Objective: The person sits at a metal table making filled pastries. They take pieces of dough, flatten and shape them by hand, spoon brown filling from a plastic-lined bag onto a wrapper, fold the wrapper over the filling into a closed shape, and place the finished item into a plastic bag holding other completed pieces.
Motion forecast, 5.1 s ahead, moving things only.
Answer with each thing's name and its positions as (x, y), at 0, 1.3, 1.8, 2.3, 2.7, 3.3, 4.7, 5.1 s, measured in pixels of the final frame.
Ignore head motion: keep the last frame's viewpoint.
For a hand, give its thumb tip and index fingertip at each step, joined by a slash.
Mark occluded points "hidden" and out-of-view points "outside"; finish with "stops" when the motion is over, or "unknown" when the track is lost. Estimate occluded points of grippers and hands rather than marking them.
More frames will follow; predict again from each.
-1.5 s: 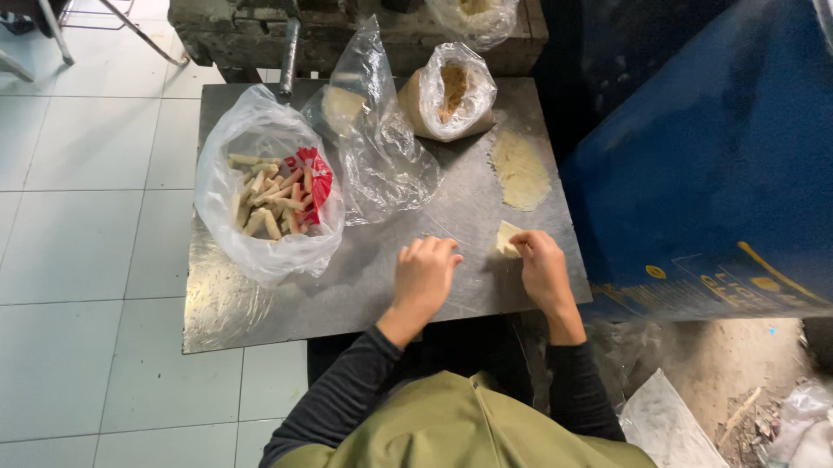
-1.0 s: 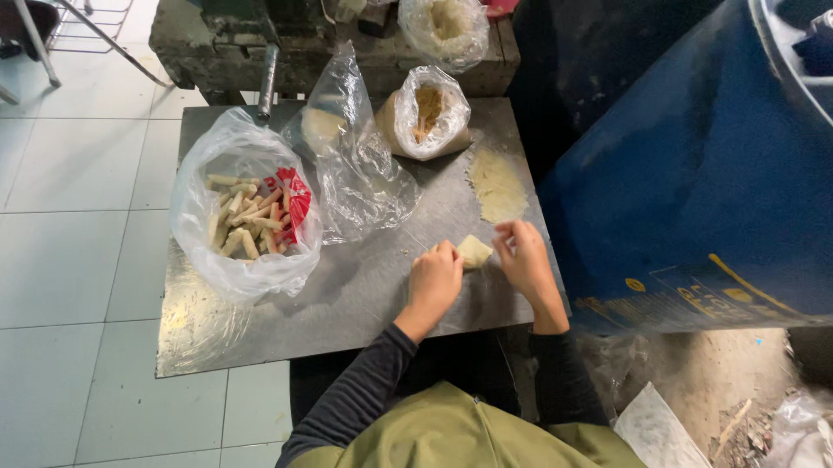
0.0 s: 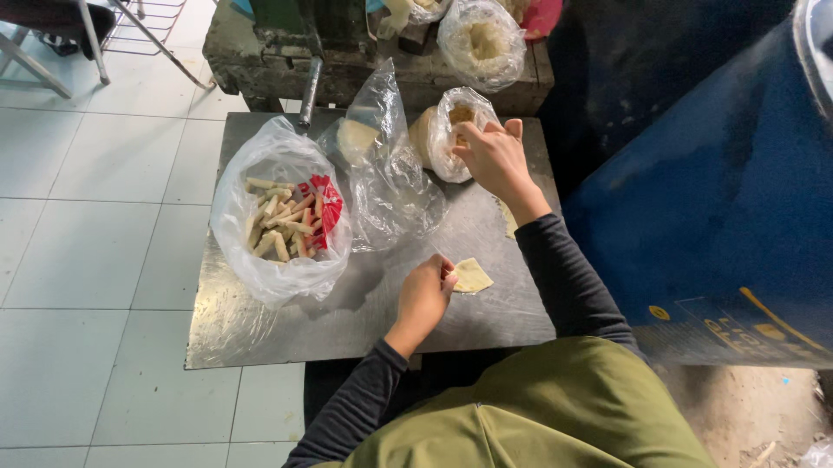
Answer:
small clear plastic spoon: hidden (463, 130) (481, 130) (484, 271) (471, 296) (466, 114) hidden hidden
right hand: (454, 149)/(456, 132) (480, 113)/(476, 117) (523, 123)/(512, 126) (523, 266)/(512, 266) (497, 316)/(486, 309) (488, 124)/(484, 108) (466, 281)/(467, 279) (467, 292)/(469, 287)

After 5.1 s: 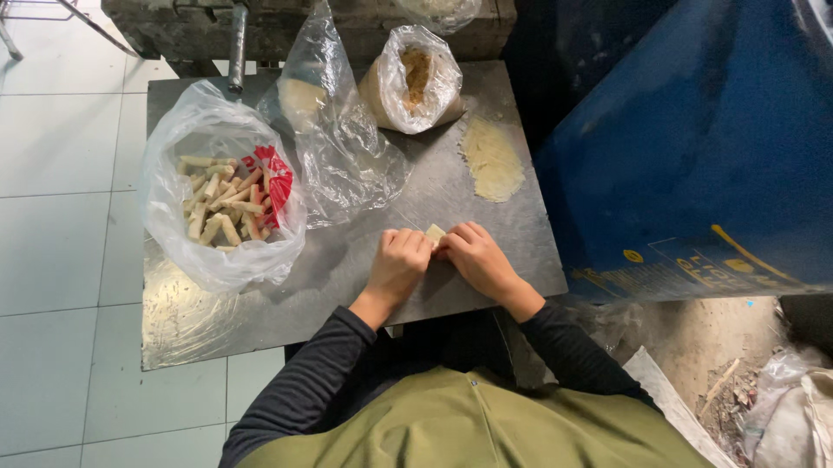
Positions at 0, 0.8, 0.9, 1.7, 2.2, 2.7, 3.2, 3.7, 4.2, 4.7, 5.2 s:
pale yellow pastry wrapper: hidden hidden hidden hidden (493, 177) (489, 180) (485, 171) (460, 215) (457, 218) (461, 221) (468, 222)
left hand: (430, 251)/(427, 248) (430, 230)/(423, 230) (430, 231)/(425, 230) (443, 228)/(429, 223) (251, 189)/(213, 172) (416, 215)/(411, 196) (470, 215)/(477, 214) (449, 214)/(438, 195) (446, 220)/(429, 183) (445, 221)/(428, 195) (454, 226)/(435, 199)
right hand: (443, 255)/(445, 250) (441, 231)/(447, 226) (445, 232)/(447, 227) (480, 180)/(491, 175) (525, 174)/(531, 163) (513, 175)/(518, 173) (491, 161)/(486, 151) (478, 210)/(472, 199) (481, 213)/(484, 199) (407, 109)/(403, 91) (410, 111)/(408, 102)

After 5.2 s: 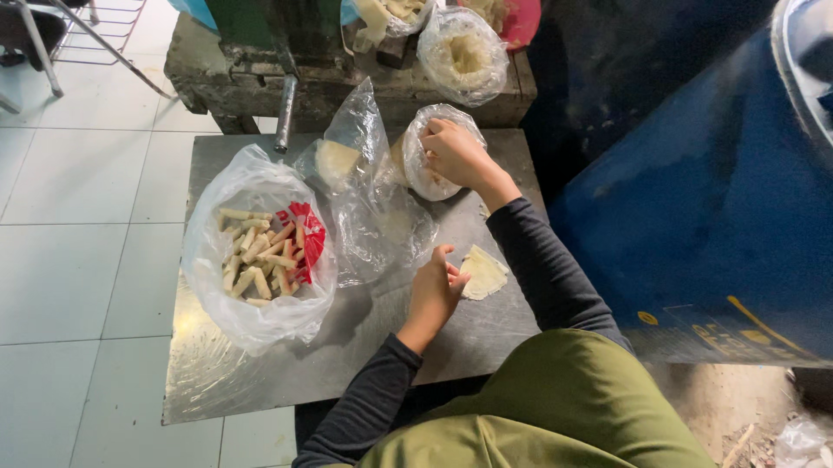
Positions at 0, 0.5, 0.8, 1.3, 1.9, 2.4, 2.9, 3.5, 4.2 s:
pale yellow pastry wrapper: (482, 273) (484, 271) (483, 271) (481, 273) (474, 273) (473, 270) (477, 269) (474, 268) (465, 256)
small clear plastic spoon: hidden hidden (446, 121) (444, 145) (485, 213) (481, 280) (496, 168) hidden hidden
left hand: (468, 276)/(450, 249) (470, 274)/(453, 246) (469, 274)/(450, 248) (464, 276)/(450, 249) (452, 277)/(442, 248) (456, 274)/(442, 246) (465, 277)/(459, 257) (473, 294)/(471, 283) (459, 287)/(459, 284)
right hand: (429, 165)/(428, 157) (433, 145)/(436, 140) (446, 122)/(443, 112) (458, 125)/(457, 126) (532, 202)/(521, 203) (505, 291)/(500, 284) (519, 179)/(517, 174) (495, 276)/(504, 269) (479, 283)/(472, 266)

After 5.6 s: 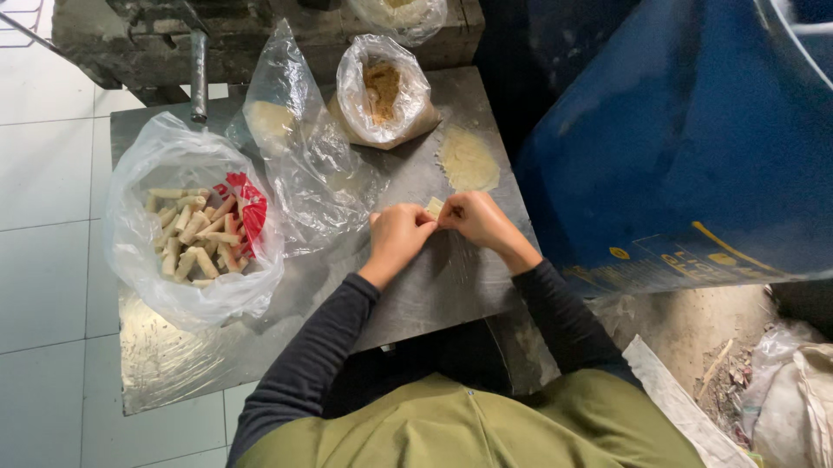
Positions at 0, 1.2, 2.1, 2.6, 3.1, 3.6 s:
pale yellow pastry wrapper: (435, 209) (435, 206) (440, 210) (185, 219) hidden hidden
pale yellow pastry wrapper: (470, 165) (470, 165) (470, 165) (469, 171) (464, 173) (411, 195)
left hand: (433, 224)/(427, 223) (434, 214)/(429, 213) (445, 213)/(433, 208) (195, 229)/(178, 238) (381, 212)/(347, 159) (417, 209)/(419, 203)
right hand: (440, 223)/(444, 219) (445, 216)/(445, 214) (501, 157)/(504, 145) (489, 173)/(497, 165) (476, 170)/(481, 169) (442, 184)/(439, 184)

